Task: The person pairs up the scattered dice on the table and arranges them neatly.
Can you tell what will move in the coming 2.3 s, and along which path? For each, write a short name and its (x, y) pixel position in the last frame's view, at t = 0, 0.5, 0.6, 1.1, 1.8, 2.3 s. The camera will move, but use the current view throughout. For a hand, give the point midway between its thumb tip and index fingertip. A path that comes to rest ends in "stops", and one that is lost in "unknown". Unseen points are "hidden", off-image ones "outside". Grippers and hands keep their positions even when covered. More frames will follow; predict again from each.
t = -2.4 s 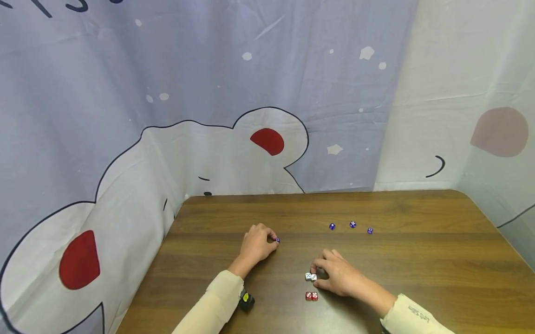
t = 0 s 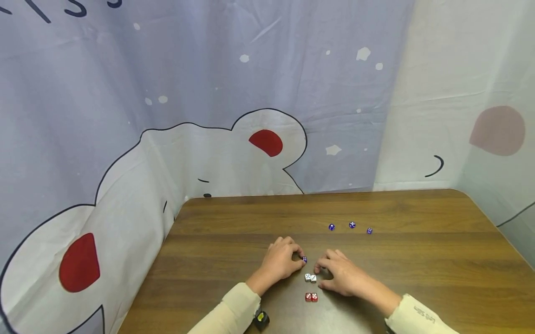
right hand: (314, 277) (326, 257) (329, 251) (351, 230) (368, 229) (367, 231)

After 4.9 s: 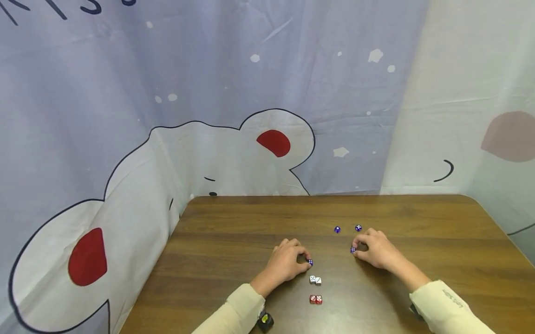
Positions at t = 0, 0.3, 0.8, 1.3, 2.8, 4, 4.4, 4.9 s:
small blue die: (353, 250) (349, 252) (342, 256) (336, 260) (322, 264) (318, 264) stops
left hand: (306, 262) (306, 262) (307, 263) (308, 263) (309, 263) (309, 263) (309, 261) (314, 232)
right hand: (350, 251) (345, 254) (339, 258) (334, 260) (322, 263) (317, 264) stops

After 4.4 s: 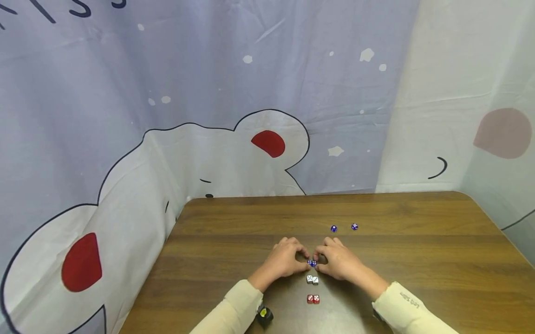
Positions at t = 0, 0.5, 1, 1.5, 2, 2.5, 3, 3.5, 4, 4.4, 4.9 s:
rounded blue die: (334, 228) (334, 228) (334, 228) (334, 228) (334, 228) (328, 230) (323, 234) (314, 236) (311, 240) (310, 243) (308, 246)
left hand: (305, 260) (310, 232) (326, 226) (330, 228) (330, 228) (324, 231) (319, 234) (311, 236) (308, 241) (307, 243) (305, 246)
right hand: (313, 264) (314, 264) (313, 264) (314, 264) (315, 264) (316, 264) (321, 260) (332, 240) (340, 230) (347, 224) (350, 225)

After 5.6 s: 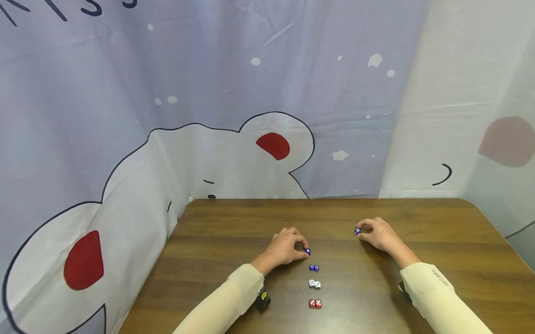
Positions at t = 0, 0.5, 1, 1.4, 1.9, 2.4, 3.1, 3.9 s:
rounded blue die: (357, 231) (356, 231) (355, 234) (350, 238) (344, 243) (338, 246) (328, 252) hidden
right hand: (353, 231) (354, 232) (353, 235) (348, 239) (341, 244) (336, 248) (326, 253) unknown

